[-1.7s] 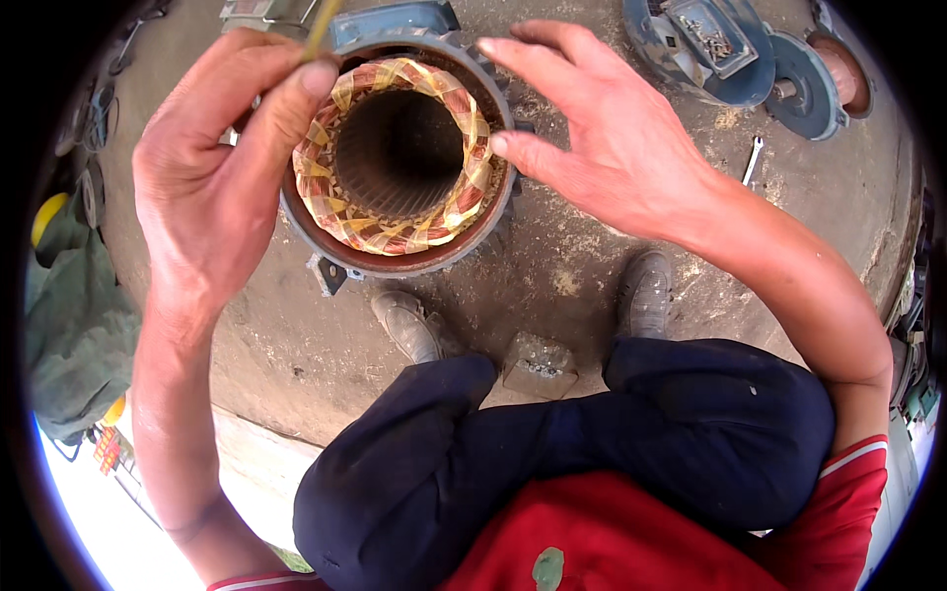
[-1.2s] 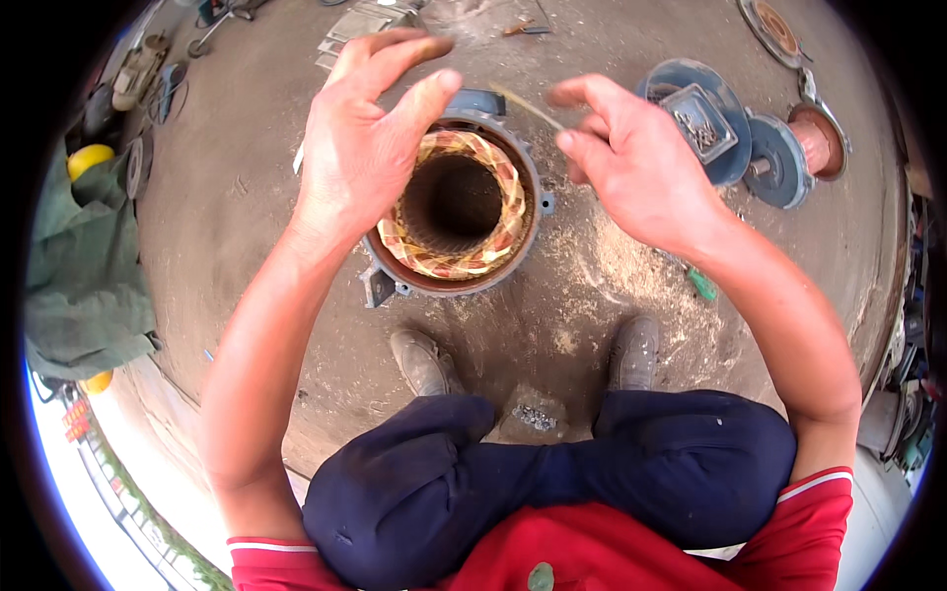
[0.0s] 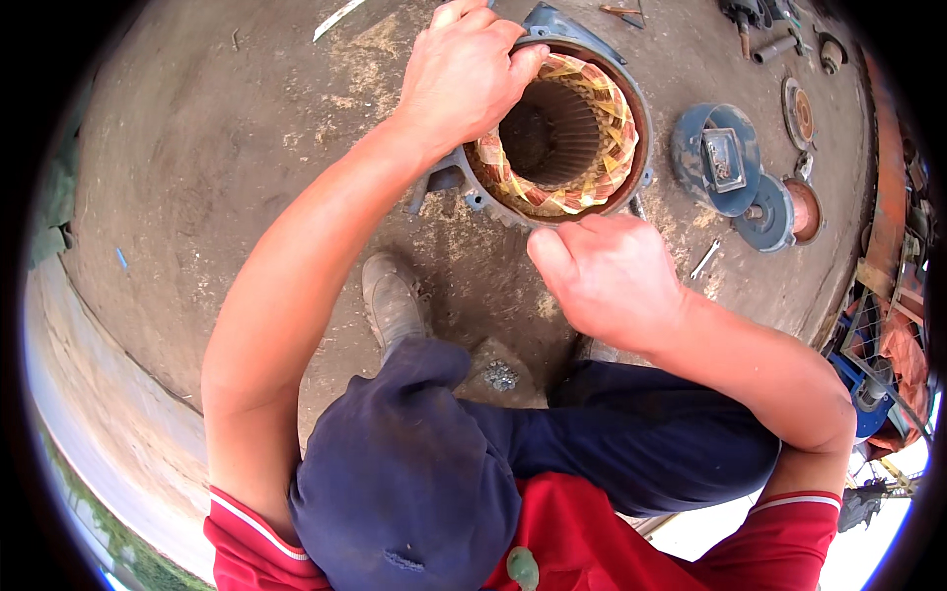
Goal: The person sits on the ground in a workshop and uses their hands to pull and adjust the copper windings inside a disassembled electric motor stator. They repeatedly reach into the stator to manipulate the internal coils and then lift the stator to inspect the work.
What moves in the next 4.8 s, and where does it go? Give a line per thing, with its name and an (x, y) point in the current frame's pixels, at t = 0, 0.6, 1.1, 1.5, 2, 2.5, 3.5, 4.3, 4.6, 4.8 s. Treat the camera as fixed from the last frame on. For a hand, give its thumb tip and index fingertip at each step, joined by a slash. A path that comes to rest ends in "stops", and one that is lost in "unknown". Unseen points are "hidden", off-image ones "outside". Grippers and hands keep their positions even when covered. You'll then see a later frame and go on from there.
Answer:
thin yellowish scraping stick: hidden hidden hidden hidden hidden hidden hidden (652, 103) (645, 121) (622, 206)
right hand: (557, 272)/(565, 261) (671, 150)/(675, 146) (655, 180)/(661, 177) (604, 258)/(604, 243) (590, 253)/(595, 244) (669, 188)/(677, 193) (638, 221)/(645, 221) (664, 122)/(677, 121) (653, 132)/(663, 131) (645, 209)/(644, 207)

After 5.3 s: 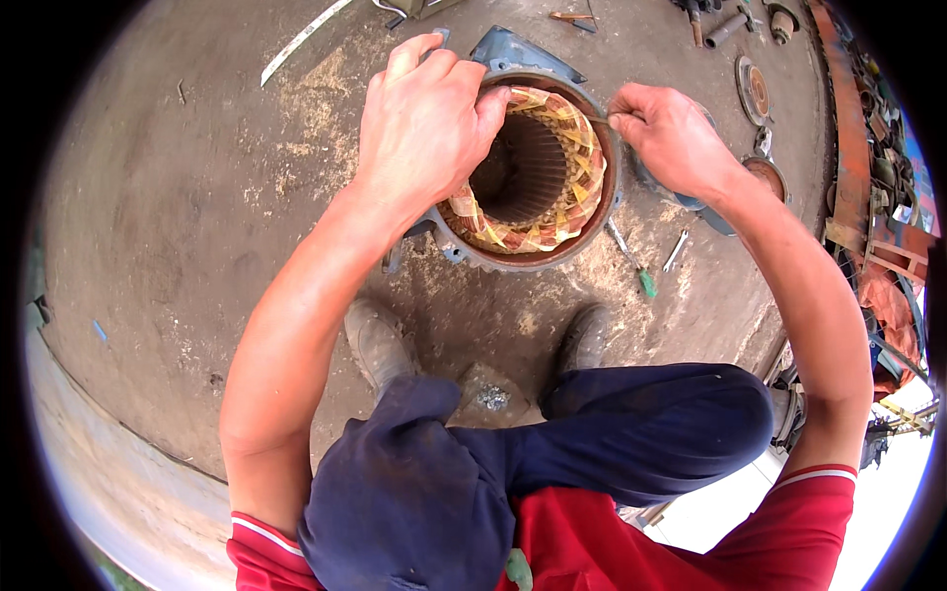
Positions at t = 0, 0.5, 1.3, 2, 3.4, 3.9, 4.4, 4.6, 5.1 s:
blue electric motor stator with copper windings: (522, 167) (518, 165) (521, 166) (514, 169) (515, 162) (515, 167) (520, 171) (508, 167) (503, 174)
thin yellowish scraping stick: (598, 120) (601, 121) (606, 124) (596, 131) hidden hidden hidden hidden (625, 313)
left hand: (493, 95)/(472, 72) (496, 95)/(468, 78) (498, 95)/(468, 81) (487, 95)/(465, 72) (499, 92)/(473, 80) (498, 95)/(472, 82) (488, 109)/(466, 70) (476, 111)/(457, 57) (455, 201)/(382, 163)
right hand: (620, 125)/(624, 126) (620, 95)/(623, 96) (624, 126)/(626, 126) (620, 118)/(624, 119) (495, 287)/(504, 279) (541, 292)/(549, 286) (610, 275)/(622, 269) (685, 267)/(690, 265) (490, 84)/(474, 44)

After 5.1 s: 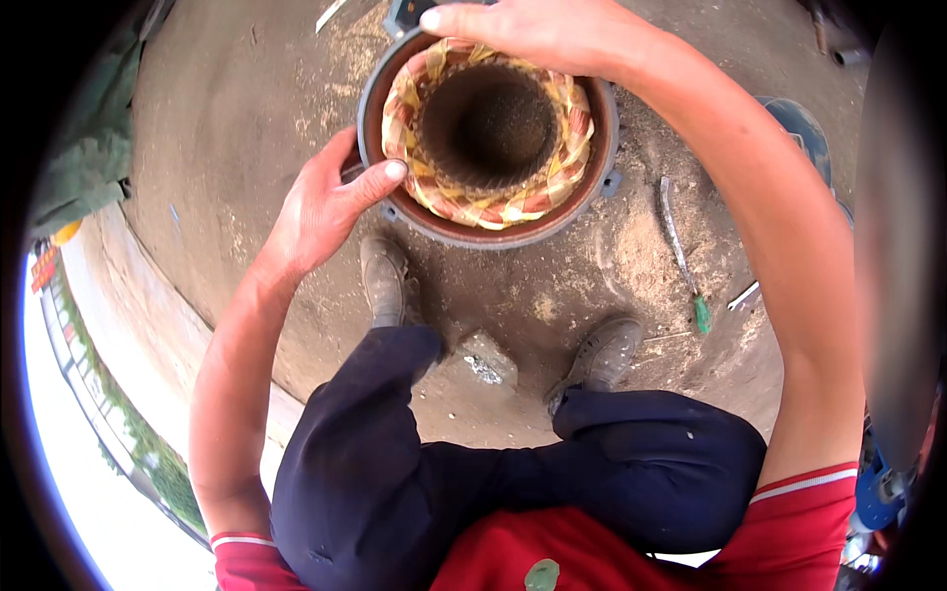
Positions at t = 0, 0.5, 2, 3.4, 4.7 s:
blue electric motor stator with copper windings: (488, 130) (491, 137) (624, 355) (652, 330) (629, 379)
left hand: (407, 155)/(375, 110) (419, 189)/(392, 145) (596, 336)/(572, 261) (657, 395)/(664, 328) (606, 372)/(598, 327)
right hand: (452, 28)/outside (464, 63)/(442, 5) (662, 419)/(681, 370) (679, 432)/(675, 398) (668, 431)/(667, 421)

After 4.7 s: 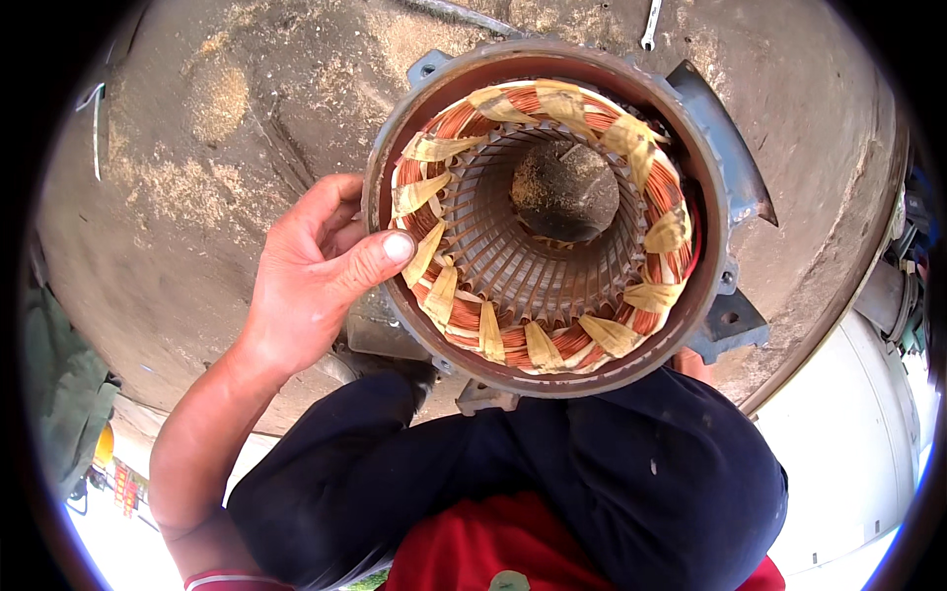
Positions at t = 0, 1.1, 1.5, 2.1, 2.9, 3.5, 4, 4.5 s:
blue electric motor stator with copper windings: (547, 222) (472, 191) (277, 183) (453, 153) (463, 209) (475, 177) (507, 169) (610, 202)
left hand: (408, 240)/(395, 184) (253, 204)/(290, 115) (131, 173)/(188, 129) (481, 356)/(468, 178) (501, 371)/(535, 280) (548, 351)/(603, 321) (622, 321)/(638, 266) (622, 273)/(675, 241)
right hand: (687, 265)/(681, 250) (598, 230)/(619, 197) (394, 168)/(419, 109) (616, 313)/(621, 283) (593, 309)/(597, 288) (663, 202)/(662, 181) (658, 153)/(654, 131) (640, 46)/(654, 48)

